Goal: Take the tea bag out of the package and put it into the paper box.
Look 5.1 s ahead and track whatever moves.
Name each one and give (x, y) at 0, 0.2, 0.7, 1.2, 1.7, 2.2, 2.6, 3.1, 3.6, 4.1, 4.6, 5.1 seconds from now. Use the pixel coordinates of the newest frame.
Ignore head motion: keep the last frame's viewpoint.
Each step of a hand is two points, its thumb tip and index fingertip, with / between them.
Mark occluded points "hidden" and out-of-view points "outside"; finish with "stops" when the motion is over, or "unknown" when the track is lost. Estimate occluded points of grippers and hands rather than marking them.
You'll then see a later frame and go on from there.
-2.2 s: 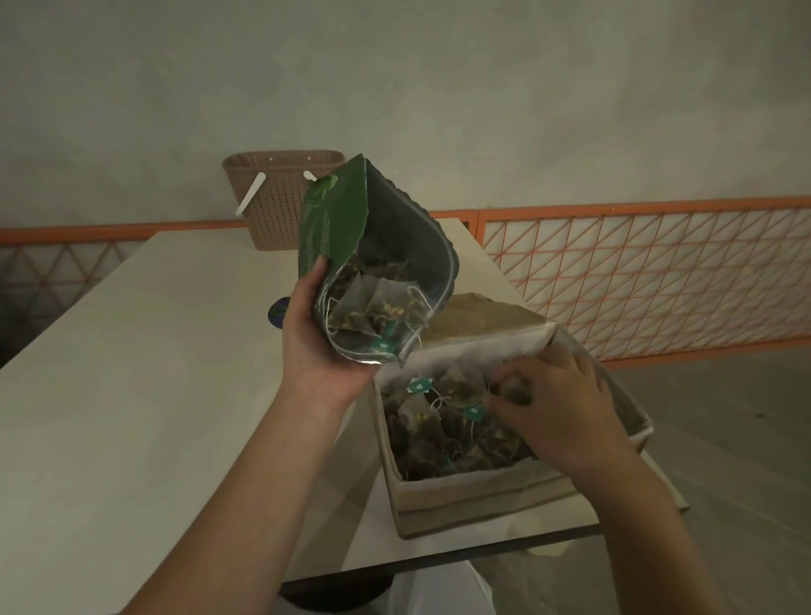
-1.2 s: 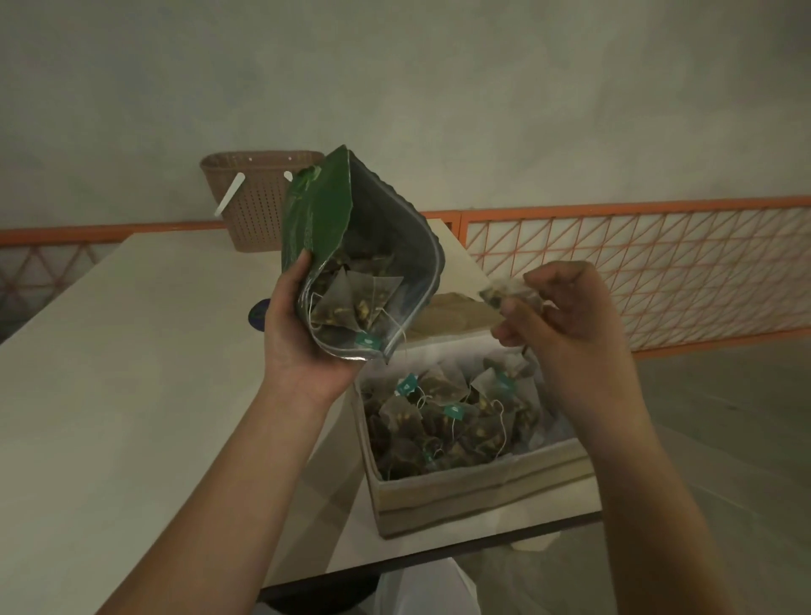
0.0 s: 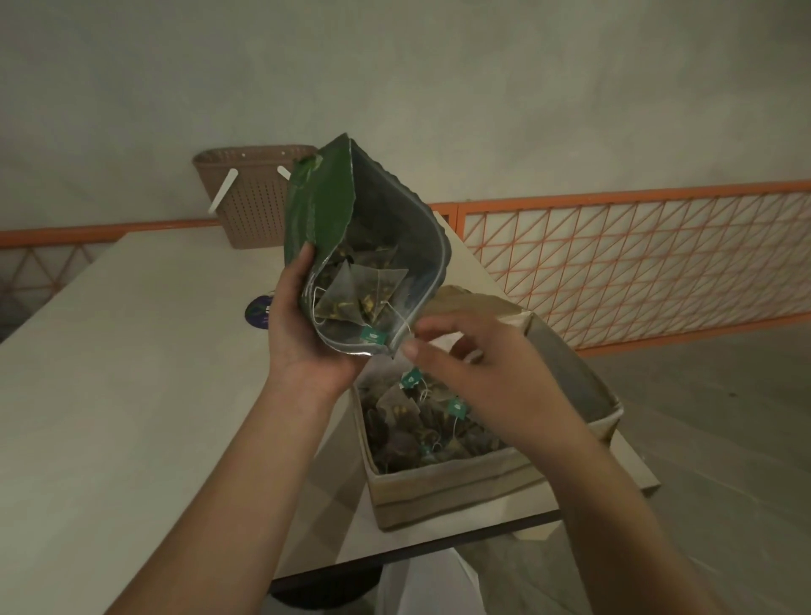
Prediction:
green foil tea pouch: (364, 241) (360, 242) (363, 244) (366, 243) (372, 246) (368, 246) (369, 247) (369, 247) (359, 243) (353, 246) (353, 252) (350, 254)
pyramid tea bag: (374, 293) (370, 295) (433, 304) (517, 315) (505, 317) (520, 369) hidden hidden hidden hidden hidden hidden
pyramid tea bag: (337, 299) (333, 301) (337, 301) (340, 299) (347, 301) (342, 300) (343, 301) (345, 301) (340, 310) (484, 300) hidden hidden
left hand: (328, 247)/(374, 239) (324, 246)/(366, 239) (326, 247)/(368, 237) (335, 249)/(377, 238) (342, 248)/(382, 238) (335, 250)/(377, 240) (335, 249)/(379, 239) (331, 249)/(376, 241) (320, 254)/(366, 248) (318, 252)/(363, 242) (315, 255)/(360, 246) (310, 257)/(359, 248)
right hand: (407, 340)/(404, 327) (411, 338)/(406, 341) (474, 240)/(457, 239) (542, 257)/(529, 251) (525, 308)/(520, 278) (504, 378)/(515, 371) (495, 335)/(498, 323) (439, 298)/(434, 292) (349, 295)/(354, 296) (482, 324)/(499, 322) (406, 341)/(405, 315) (366, 357)/(363, 343)

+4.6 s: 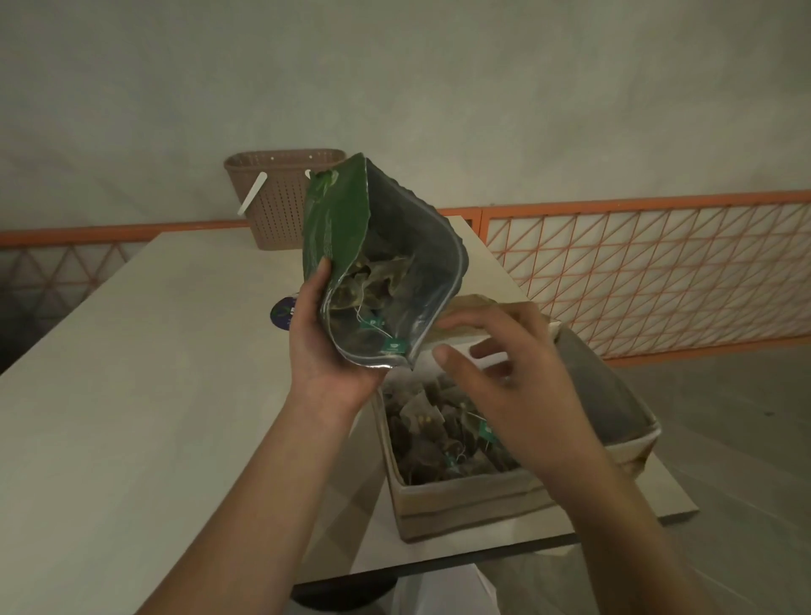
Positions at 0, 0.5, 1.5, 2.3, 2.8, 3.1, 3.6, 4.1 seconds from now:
green foil tea pouch: (381, 257) (379, 260) (374, 259) (379, 255) (380, 255) (378, 252) (364, 255) (359, 268)
pyramid tea bag: (378, 289) (382, 296) (390, 303) hidden hidden hidden hidden hidden
pyramid tea bag: hidden hidden hidden (393, 324) (393, 325) (394, 323) (467, 375) (427, 424)
left hand: (345, 260)/(389, 252) (340, 262)/(388, 254) (343, 265)/(386, 261) (344, 260)/(382, 253) (338, 262)/(376, 258) (337, 261)/(380, 258) (327, 264)/(368, 254) (321, 260)/(362, 255)
right hand: (436, 351)/(436, 324) (395, 366)/(391, 351) (465, 227)/(444, 233) (470, 345)/(479, 337) (414, 337)/(427, 359) (412, 335)/(429, 328) (481, 355)/(486, 357) (424, 345)/(431, 372)

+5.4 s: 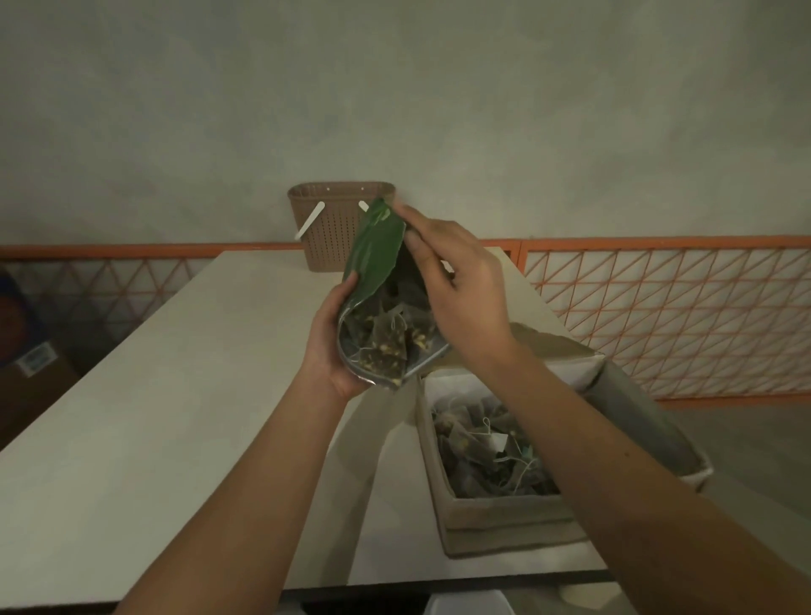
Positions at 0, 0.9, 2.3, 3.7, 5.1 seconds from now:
green foil tea pouch: (384, 292) (396, 284) (422, 275) (425, 287) (432, 285)
pyramid tea bag: (416, 332) (469, 269) hidden hidden hidden
pyramid tea bag: hidden (389, 350) (479, 431) hidden hidden
left hand: (367, 276)/(407, 275) (363, 270)/(403, 270) (391, 272)/(427, 262) (390, 281)/(432, 269) (397, 281)/(440, 271)
right hand: (417, 236)/(408, 200) (476, 276)/(478, 274) (468, 410)/(473, 423) (510, 386)/(514, 367) (590, 367)/(596, 347)

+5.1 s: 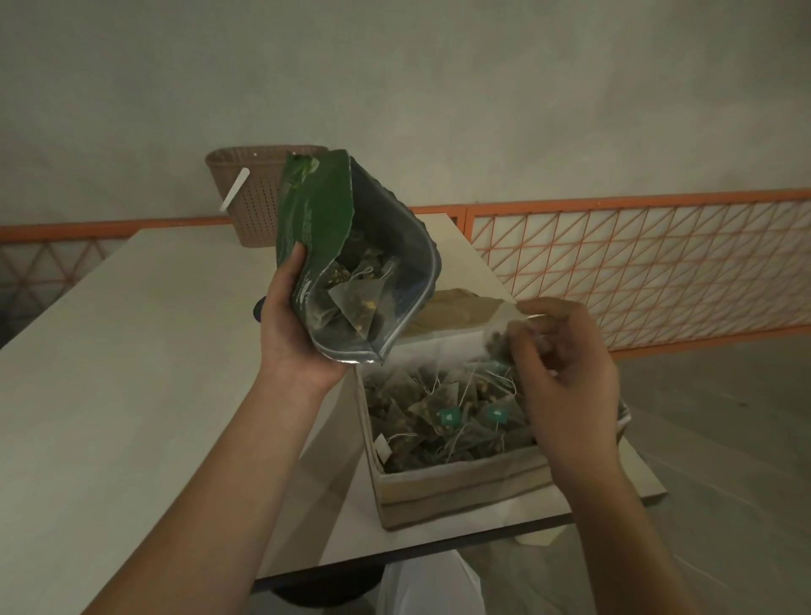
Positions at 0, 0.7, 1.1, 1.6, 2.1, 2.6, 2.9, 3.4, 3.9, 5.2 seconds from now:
pyramid tea bag: (360, 303) (370, 307) (357, 307) (432, 304) hidden hidden hidden hidden hidden hidden
pyramid tea bag: hidden hidden hidden hidden (322, 304) (340, 310) (352, 316) (466, 360) (473, 387) hidden
pyramid tea bag: hidden hidden hidden hidden hidden hidden hidden hidden (340, 283) (373, 269)
left hand: (315, 250)/(363, 237) (326, 247)/(370, 240) (320, 254)/(370, 248) (322, 245)/(369, 240) (310, 248)/(358, 240) (307, 256)/(346, 248) (304, 254)/(352, 246) (323, 249)/(367, 241) stops
right hand: (516, 328)/(521, 308) (455, 368)/(449, 369) (369, 317)/(350, 279) (431, 314)/(444, 313) (429, 355)/(435, 348) (330, 317)/(308, 271) (331, 315)/(335, 309) (462, 348)/(467, 339) (463, 393)/(449, 379) (357, 281)/(364, 267)

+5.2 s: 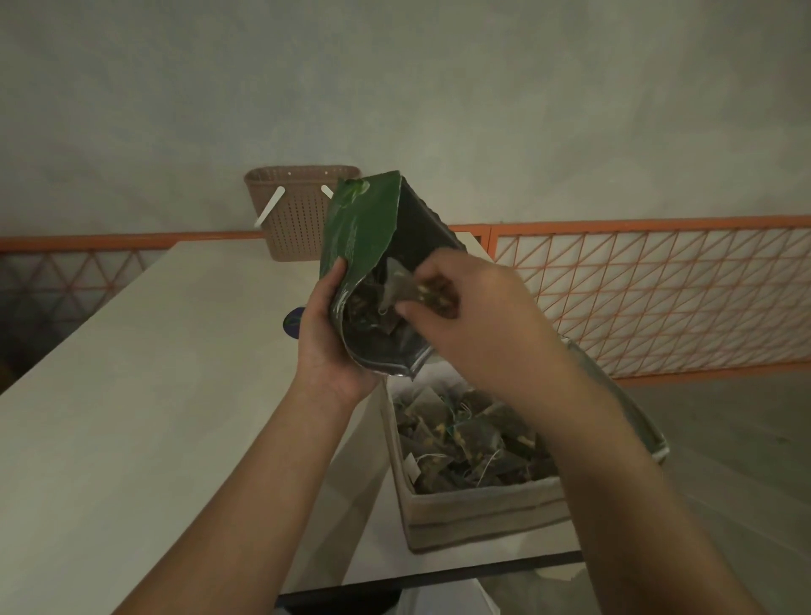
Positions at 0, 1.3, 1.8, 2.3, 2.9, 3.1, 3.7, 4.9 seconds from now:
green foil tea pouch: (384, 260) (401, 256) (396, 265) (384, 272) (344, 284) (340, 251) (352, 280) (379, 278)
pyramid tea bag: hidden (393, 304) (427, 351) hidden hidden hidden hidden hidden
pyramid tea bag: hidden hidden hidden hidden hidden hidden (355, 333) (492, 418)
left hand: (351, 263)/(400, 261) (360, 268)/(405, 264) (355, 262)/(404, 259) (334, 265)/(387, 263) (302, 253)/(359, 252) (294, 236)/(357, 237) (320, 263)/(366, 261) (341, 267)/(380, 264)
right hand: (396, 301)/(403, 288) (390, 316)/(395, 289) (421, 351)/(413, 342) (439, 318)/(473, 281) (371, 205)/(370, 197) (373, 199)/(377, 187) (380, 268)/(379, 256) (476, 407)/(482, 426)

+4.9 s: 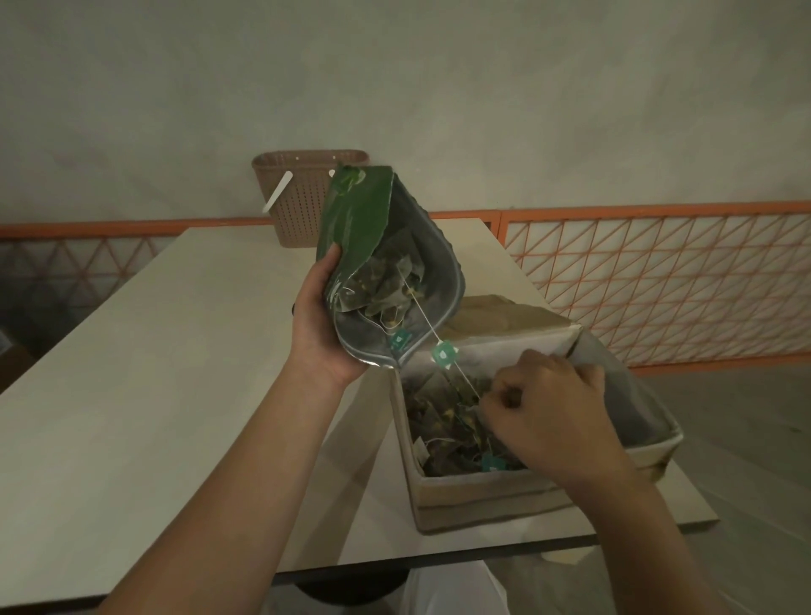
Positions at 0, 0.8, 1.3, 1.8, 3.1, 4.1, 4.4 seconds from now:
green foil tea pouch: (388, 262) (398, 267) (404, 267) (410, 267) (391, 260) (404, 250) (404, 257)
pyramid tea bag: (502, 403) (497, 422) (497, 422) (497, 422) (497, 422) hidden hidden
pyramid tea bag: (400, 273) (440, 297) (574, 361) hidden hidden hidden hidden
pyramid tea bag: hidden hidden (399, 314) (405, 315) (475, 261) (591, 414) (591, 414)
pyramid tea bag: hidden hidden hidden hidden hidden (401, 302) (411, 323)
left hand: (349, 250)/(389, 248) (362, 253)/(402, 253) (365, 255)/(402, 254) (373, 251)/(411, 250) (355, 250)/(393, 250) (362, 250)/(402, 252) (360, 255)/(402, 254)
right hand: (485, 392)/(492, 411) (541, 239)/(521, 247) (588, 272)/(565, 275) (515, 368)/(519, 358) (514, 250)/(513, 250) (399, 298)/(410, 271) (413, 330)/(413, 308)

